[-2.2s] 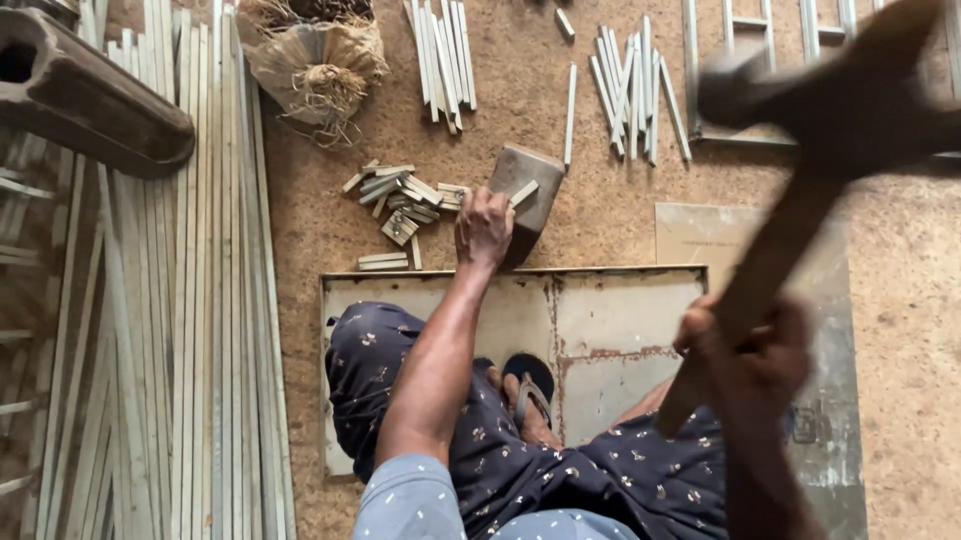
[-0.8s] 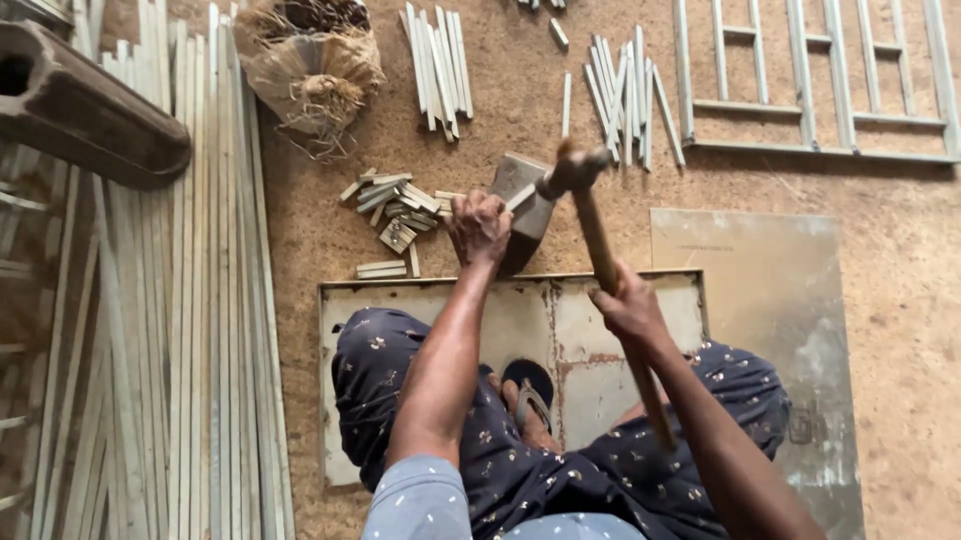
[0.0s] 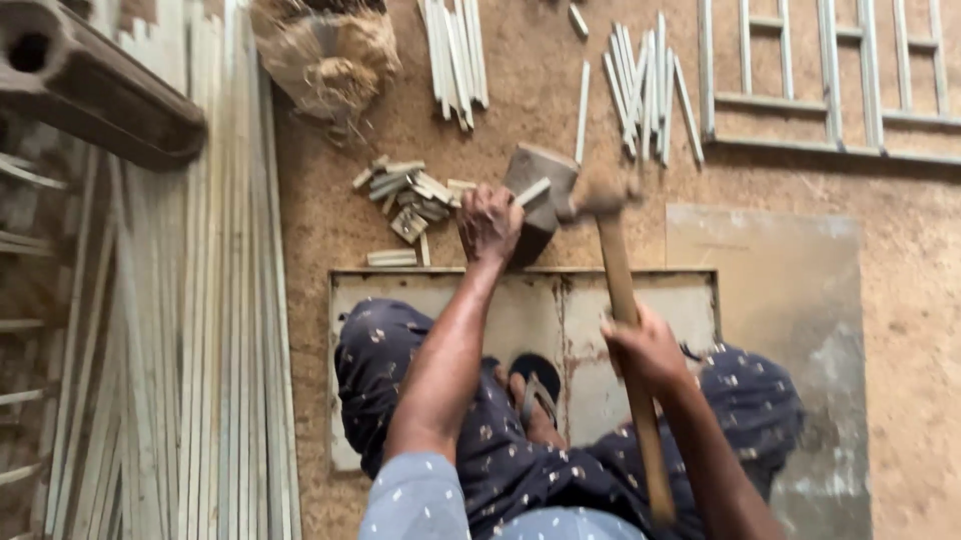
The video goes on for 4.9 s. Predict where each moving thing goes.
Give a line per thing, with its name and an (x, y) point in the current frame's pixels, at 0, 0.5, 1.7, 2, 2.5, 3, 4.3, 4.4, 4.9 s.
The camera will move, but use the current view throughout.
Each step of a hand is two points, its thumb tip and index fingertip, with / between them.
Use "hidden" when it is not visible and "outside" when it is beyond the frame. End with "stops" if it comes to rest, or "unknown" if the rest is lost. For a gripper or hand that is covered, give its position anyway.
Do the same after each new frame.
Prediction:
ball-peen hammer with wooden handle: (622, 300) (624, 407) (602, 243) (622, 332) (795, 194) (642, 382) (612, 378) (612, 378) (631, 384)
short square metal bar: (527, 197) (525, 198) (532, 206) (534, 203) (533, 206) (531, 203) (377, 187) (380, 185) (383, 211)
left hand: (521, 213)/(509, 207) (534, 196)/(525, 189) (522, 206)/(515, 217) (518, 206)/(514, 206) (523, 210)/(516, 217) (521, 216)/(517, 212) (388, 171)/(383, 161) (392, 171)/(388, 162) (362, 191)/(354, 179)
right hand: (603, 327)/(610, 310) (608, 414)/(613, 415) (626, 285)/(624, 273) (605, 372)/(615, 346) (678, 241)/(708, 234) (629, 408)/(634, 397) (466, 157)/(463, 141) (496, 232)/(491, 218) (610, 370)/(628, 334)

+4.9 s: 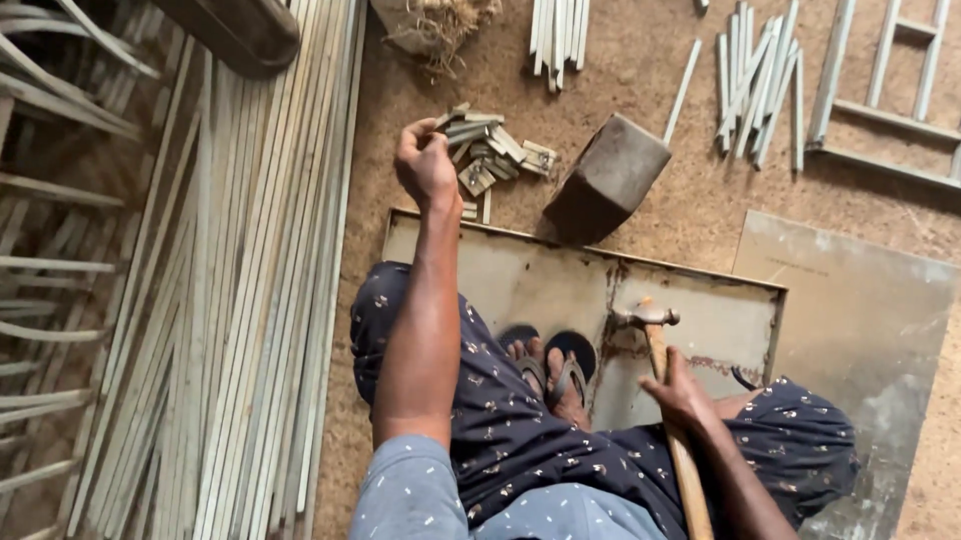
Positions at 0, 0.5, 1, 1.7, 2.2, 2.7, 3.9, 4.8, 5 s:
ball-peen hammer with wooden handle: (667, 393) (664, 380) (667, 367) (658, 372) (642, 404) (653, 411) (954, 206) (751, 320) outside
short square metal bar: (456, 164) (452, 186) (448, 203) stops
short square metal bar: hidden hidden hidden (500, 135) (563, 168) (601, 179) (599, 170) (602, 178) (601, 180)
left hand: (440, 137)/(434, 122) (461, 168)/(466, 167) (503, 159)/(493, 151) (510, 143)/(506, 145) (562, 164)/(561, 157) (604, 181)/(599, 173) (592, 176)/(589, 173) (594, 185)/(590, 172) (589, 184)/(586, 184)
right hand: (645, 373)/(673, 341) (652, 367)/(668, 343) (656, 360)/(669, 341) (639, 357)/(658, 339) (615, 358)/(638, 346) (630, 368)/(647, 352) (762, 233)/(816, 234) (689, 370)/(712, 352) (941, 374)/outside

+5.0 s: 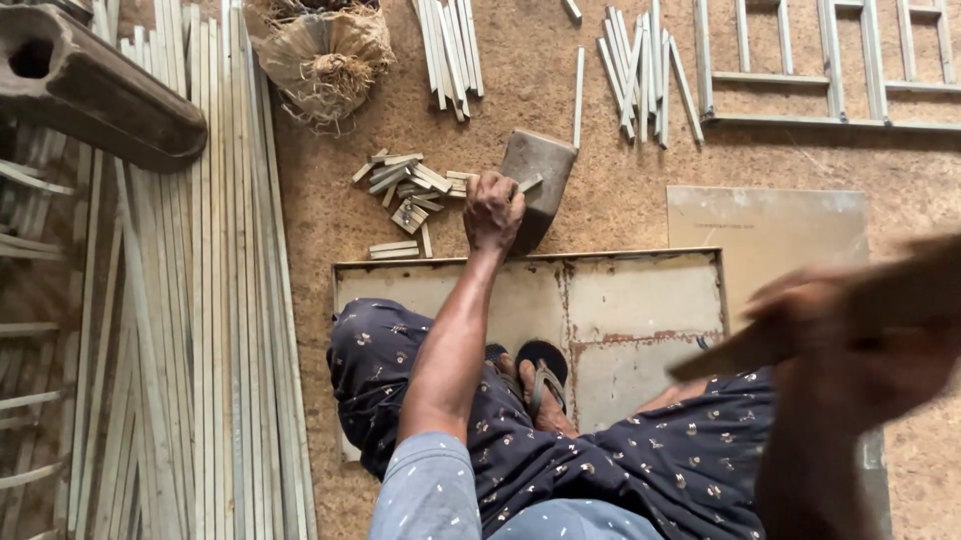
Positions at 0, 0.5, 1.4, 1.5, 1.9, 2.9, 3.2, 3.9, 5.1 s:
ball-peen hammer with wooden handle: (856, 307) (637, 233) (804, 158) (808, 325) (626, 220) (644, 236) (640, 358) (625, 386) (715, 167)
right hand: (820, 280)/(874, 257) (616, 267)/(627, 253) (717, 255)/(741, 224) (731, 251)/(758, 216) (637, 269)/(640, 235) (626, 296)/(640, 275) (618, 375)/(628, 364) (606, 386)/(613, 378) (675, 246)/(696, 228)

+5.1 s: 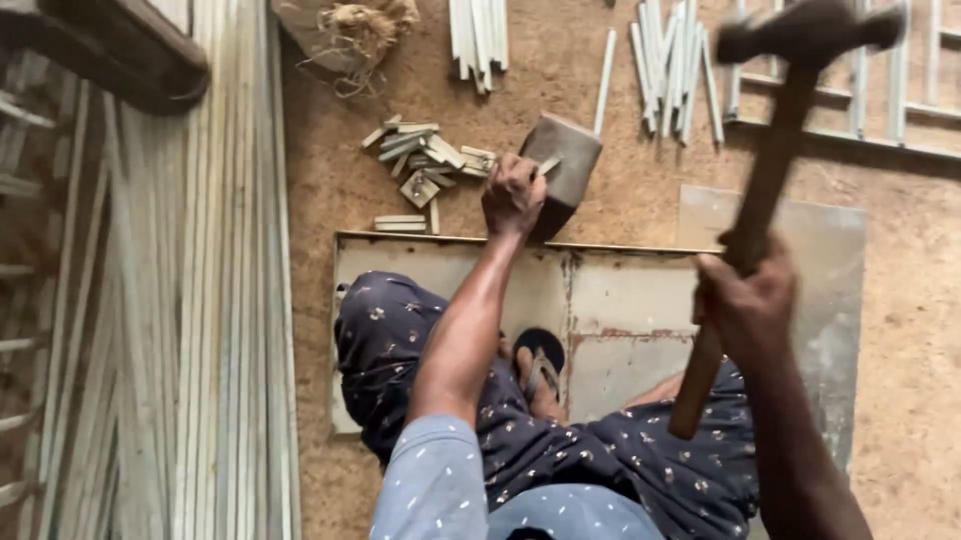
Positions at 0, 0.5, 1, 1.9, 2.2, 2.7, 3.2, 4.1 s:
ball-peen hammer with wooden handle: (763, 187) (812, 158) (677, 360) (626, 402) (674, 307) (632, 290) (630, 411) (631, 413)
right hand: (709, 265)/(732, 248) (674, 259)/(695, 241) (652, 377)/(662, 369) (607, 392)/(610, 387) (654, 358)/(665, 335) (613, 312)/(622, 287) (616, 395)/(614, 392) (614, 384)/(618, 386)

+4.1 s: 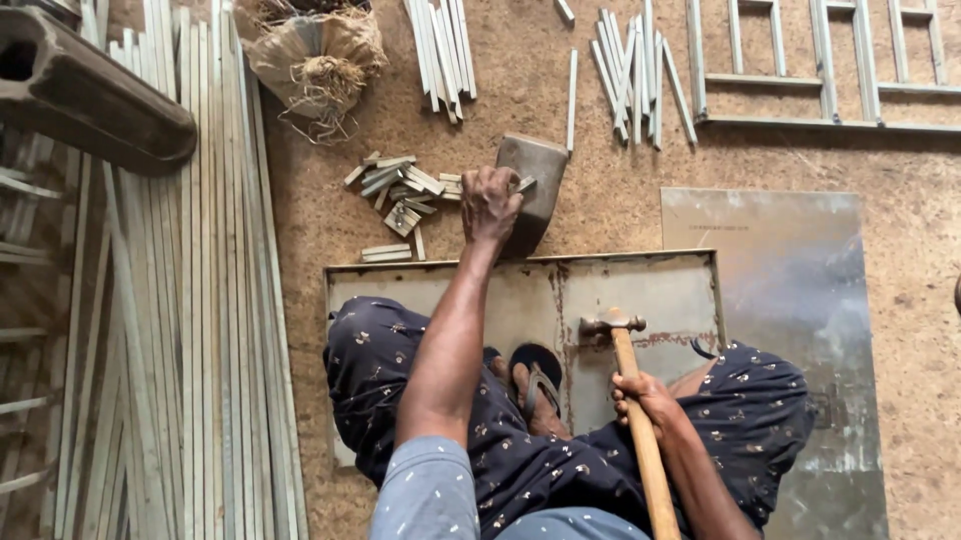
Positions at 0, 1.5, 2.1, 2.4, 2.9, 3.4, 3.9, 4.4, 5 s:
ball-peen hammer with wooden handle: (635, 402) (804, 252) (707, 165) (802, 181) (675, 308) (659, 328) (836, 352) (689, 185) (623, 231)
short square metal bar: (521, 186) (519, 179) (527, 177) (529, 178) (521, 173) (522, 178) (528, 184) (524, 180) (528, 168)
right hand: (615, 375)/(620, 377) (718, 207)/(745, 160) (662, 231)/(683, 207) (633, 247)/(651, 219) (646, 333)/(659, 316) (633, 358)/(645, 341) (752, 306)/(785, 275) (655, 248)/(674, 228) (630, 283)/(636, 260)

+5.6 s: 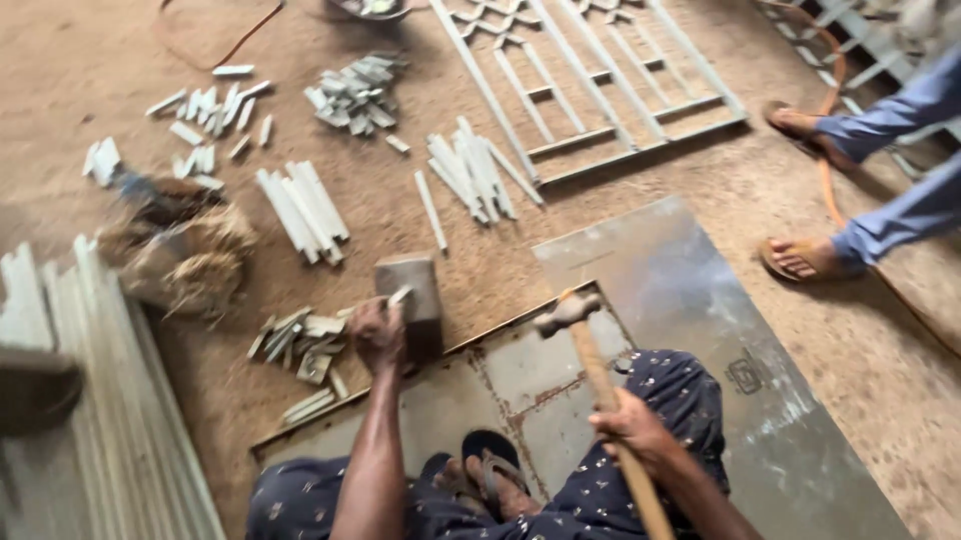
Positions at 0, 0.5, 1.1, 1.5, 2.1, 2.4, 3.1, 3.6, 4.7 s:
ball-peen hammer with wooden handle: (605, 397) (555, 435) (551, 436) (558, 437) (563, 439) (569, 435) (577, 434) (488, 311) (534, 366)
short square metal bar: (396, 300) (382, 304) (398, 307) (398, 302) hidden hidden (417, 298) stops
left hand: (398, 305)/(390, 303) (387, 297)/(381, 294) (402, 300)/(395, 297) (393, 299)/(388, 291) (408, 298)/(409, 288) (415, 297)/(413, 293) (416, 310)/(406, 306) stops
right hand: (591, 417)/(597, 404) (543, 442)/(545, 441) (539, 450)/(545, 453) (541, 445)/(547, 443) (545, 441)/(554, 442) (553, 439)/(561, 438) (553, 427)/(557, 416) (494, 343)/(496, 314) (527, 396)/(529, 358)

